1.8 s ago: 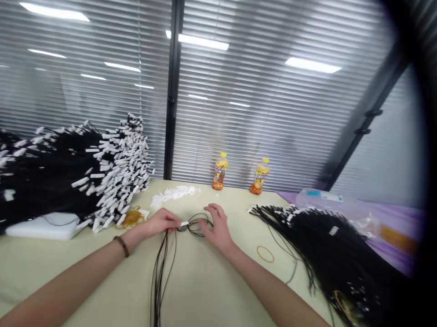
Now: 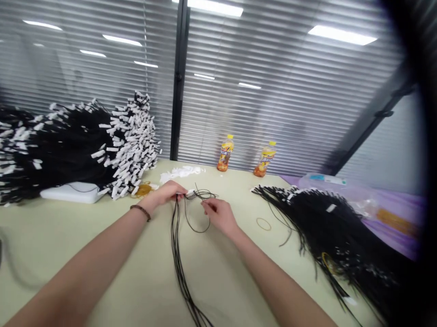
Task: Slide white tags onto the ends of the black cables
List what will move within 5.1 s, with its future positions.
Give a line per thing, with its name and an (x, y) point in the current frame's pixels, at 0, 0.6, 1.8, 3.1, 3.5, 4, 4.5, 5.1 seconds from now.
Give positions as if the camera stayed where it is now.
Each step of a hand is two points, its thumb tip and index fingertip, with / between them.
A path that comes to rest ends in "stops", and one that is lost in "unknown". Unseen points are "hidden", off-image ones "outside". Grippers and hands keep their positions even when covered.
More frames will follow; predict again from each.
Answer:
small bunch of black cables with white ends: (178, 203) (177, 200) (183, 202) (192, 206) (192, 206) (188, 206) (184, 209) (182, 209)
left hand: (189, 193)/(188, 194) (189, 190)/(188, 190) (198, 191)/(196, 192) (205, 194)/(204, 194) (205, 194)/(204, 194) (204, 198)/(203, 199) (202, 205)/(202, 206) (200, 204)/(201, 205)
right hand: (207, 204)/(204, 206) (206, 210)/(205, 217) (220, 193)/(213, 202) (217, 195)/(212, 201) (216, 195)/(211, 203) (215, 197)/(214, 208) (210, 203)/(212, 210) (211, 205)/(210, 209)

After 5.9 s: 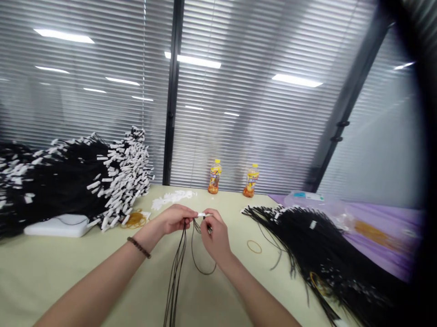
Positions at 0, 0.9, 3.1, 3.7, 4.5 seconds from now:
small bunch of black cables with white ends: (184, 232) (185, 230) (175, 221) (191, 234) (169, 227)
left hand: (199, 215)/(196, 216) (200, 213)/(198, 214) (182, 208)/(182, 215) (190, 227)/(191, 231) (178, 215)/(179, 218)
right hand: (206, 221)/(204, 228) (206, 221)/(204, 228) (225, 240)/(222, 244) (198, 208)/(189, 221) (187, 214)/(187, 219)

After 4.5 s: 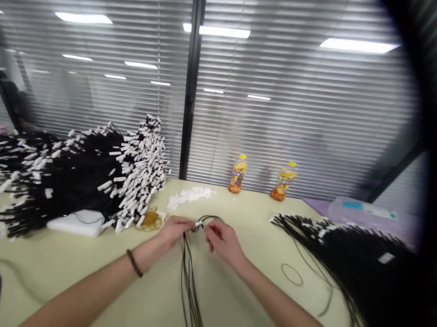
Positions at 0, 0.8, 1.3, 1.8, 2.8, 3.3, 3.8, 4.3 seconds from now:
small bunch of black cables with white ends: (185, 239) (193, 256) (192, 254) (194, 253) (192, 254) (194, 247) (194, 251) (194, 245)
left hand: (196, 225)/(196, 227) (198, 239)/(200, 244) (198, 240)/(200, 242) (201, 240)/(202, 242) (203, 239)/(202, 246) (205, 238)/(205, 243) stops
right hand: (206, 227)/(206, 232) (208, 236)/(205, 241) (207, 235)/(204, 243) (208, 235)/(206, 243) (208, 235)/(204, 241) (250, 200)/(264, 184) (245, 217)/(250, 208) (250, 218)/(252, 214)

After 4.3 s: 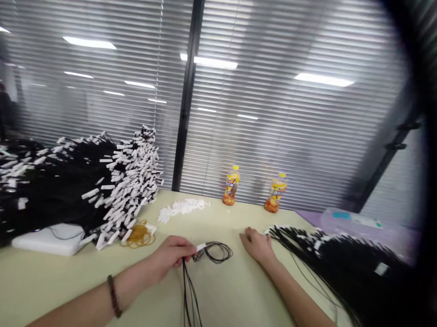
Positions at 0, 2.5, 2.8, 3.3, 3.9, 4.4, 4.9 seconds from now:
left hand: (195, 253)/(195, 259) (192, 244)/(195, 246) (191, 244)/(194, 246) (192, 246)/(195, 249) (187, 238)/(189, 240) (187, 239)/(188, 240) (188, 242)/(190, 245)

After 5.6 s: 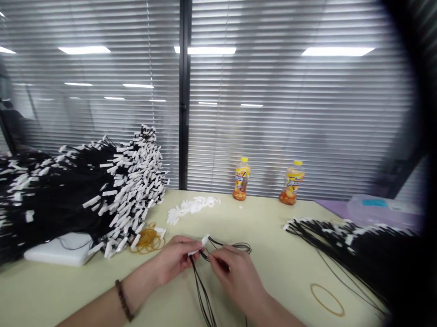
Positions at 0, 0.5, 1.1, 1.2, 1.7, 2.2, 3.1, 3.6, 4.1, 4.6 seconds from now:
small bunch of black cables with white ends: (193, 264) (196, 266) (195, 267) (196, 269) (195, 268) (196, 269) (196, 262) (197, 270) (193, 279) (198, 277)
left hand: (201, 244)/(204, 247) (204, 246)/(207, 250) (205, 249)/(208, 252) (205, 249)/(208, 252) (205, 249)/(207, 253) (205, 251)/(208, 255) (199, 238)/(203, 242) (201, 266)/(205, 271) (209, 271)/(209, 276) (209, 252)/(210, 257)
right hand: (217, 259)/(213, 268) (218, 260)/(215, 264) (217, 264)/(216, 268) (218, 263)/(216, 268) (217, 261)/(216, 265) (218, 267)/(216, 267) (214, 259)/(207, 261) (224, 252)/(217, 251) (230, 242)/(224, 224) (203, 272)/(204, 289)

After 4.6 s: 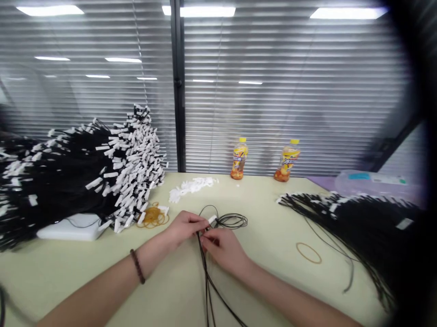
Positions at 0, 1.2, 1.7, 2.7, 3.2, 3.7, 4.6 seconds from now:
small bunch of black cables with white ends: (201, 243) (202, 240) (199, 232) (199, 240) stops
left hand: (210, 222)/(211, 227) (207, 221)/(208, 226) (201, 212)/(203, 216) (204, 217)/(204, 223) stops
right hand: (205, 238)/(207, 251) (214, 245)/(208, 246) (295, 177)/(282, 177) (217, 229)/(217, 234) stops

